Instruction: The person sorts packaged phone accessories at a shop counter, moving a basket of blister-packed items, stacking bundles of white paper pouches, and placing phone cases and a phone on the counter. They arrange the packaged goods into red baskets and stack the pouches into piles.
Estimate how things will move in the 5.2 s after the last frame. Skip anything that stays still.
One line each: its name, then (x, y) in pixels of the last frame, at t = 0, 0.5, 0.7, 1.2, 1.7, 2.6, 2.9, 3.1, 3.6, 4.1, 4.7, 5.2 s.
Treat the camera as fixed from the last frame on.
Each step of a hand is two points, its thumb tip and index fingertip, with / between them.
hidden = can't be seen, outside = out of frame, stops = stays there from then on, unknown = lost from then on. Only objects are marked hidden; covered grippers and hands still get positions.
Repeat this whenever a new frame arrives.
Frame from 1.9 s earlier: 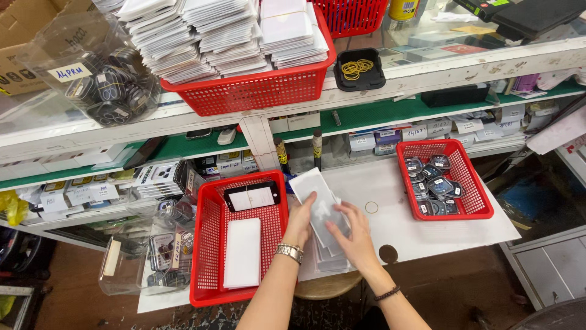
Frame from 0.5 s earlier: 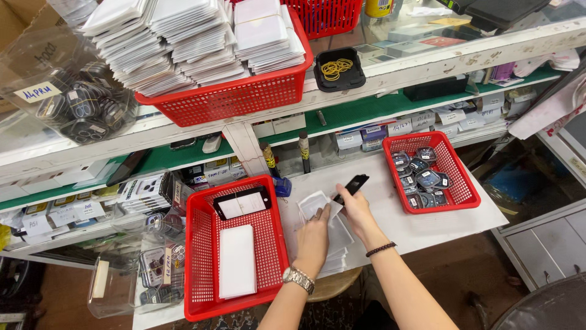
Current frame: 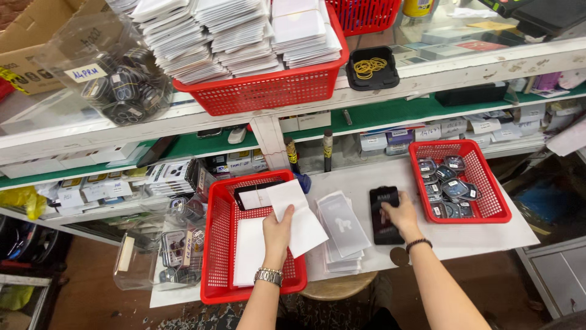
white paper pouch: (297, 217) (299, 211) (291, 205) (258, 248) (250, 252) stops
black screen protector: hidden hidden hidden hidden hidden hidden hidden hidden (343, 233) (340, 212) (394, 177) (371, 217)
white paper pouch: hidden hidden hidden hidden hidden hidden hidden hidden (339, 229) (341, 204) (343, 239) (349, 234)
stack of sleeved screen protectors: (342, 233) (342, 233) (342, 233) (336, 233) (339, 230) (335, 215) (337, 224) (335, 220) (342, 245) stops
left hand: (292, 207)/(292, 206) (289, 200)/(294, 200) (279, 205)/(279, 200) (251, 239)/(235, 227) (335, 203)/(313, 197) (353, 219)/(308, 198) (342, 226)/(308, 202) (334, 214)/(311, 196) (341, 224)/(321, 206) (338, 182)/(342, 181) (347, 222)/(348, 220) (337, 203)/(345, 202)
right hand: (379, 201)/(390, 191) (318, 223)/(317, 221) (310, 210)/(312, 210) (342, 225)/(362, 212) (350, 225)/(360, 216) (330, 236)/(343, 216) (336, 242)/(346, 226) (350, 220)/(355, 214) (342, 238)/(356, 221) (349, 220)/(346, 213) (398, 150)/(395, 148) (356, 201)/(361, 186)

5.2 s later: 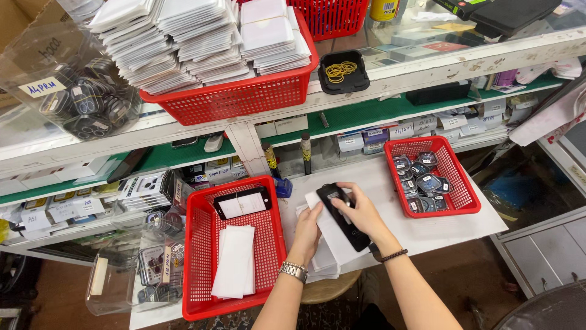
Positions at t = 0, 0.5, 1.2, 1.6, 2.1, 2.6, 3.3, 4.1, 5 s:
black screen protector: (344, 216) (355, 223) (362, 228) (362, 228) (362, 228) (362, 228) (362, 228) (362, 228) hidden
white paper pouch: (331, 234) (245, 250) (242, 254) (242, 254) (242, 254) (242, 254) (242, 254) (242, 254) hidden
black screen protector: hidden (322, 236) (330, 233) (319, 221) (332, 227) (340, 217) (334, 231) (370, 204) (359, 217)
white paper pouch: hidden (321, 233) (329, 231) (318, 218) (331, 224) (339, 215) (333, 233) (276, 225) (256, 257)
stack of sleeved screen protectors: (319, 255) (319, 255) (315, 246) (316, 235) (322, 236) (324, 243) (319, 251) stops
screen protector in white sleeve: hidden hidden hidden hidden hidden hidden hidden (321, 236) (324, 213)
left hand: (318, 204)/(326, 203) (240, 235)/(229, 236) (313, 229)/(306, 215) (331, 218)/(314, 215) (323, 220)/(310, 213) (326, 201)/(292, 192) (340, 220)/(340, 218) (274, 219)/(269, 215) (324, 204)/(327, 201)
right hand: (336, 200)/(340, 185) (355, 215)/(367, 198) (330, 230)/(342, 228) (322, 238)/(331, 222) (333, 226)/(341, 221) (348, 220)/(350, 213) (355, 202)/(350, 200) (376, 186)/(383, 169) (345, 223)/(343, 220)

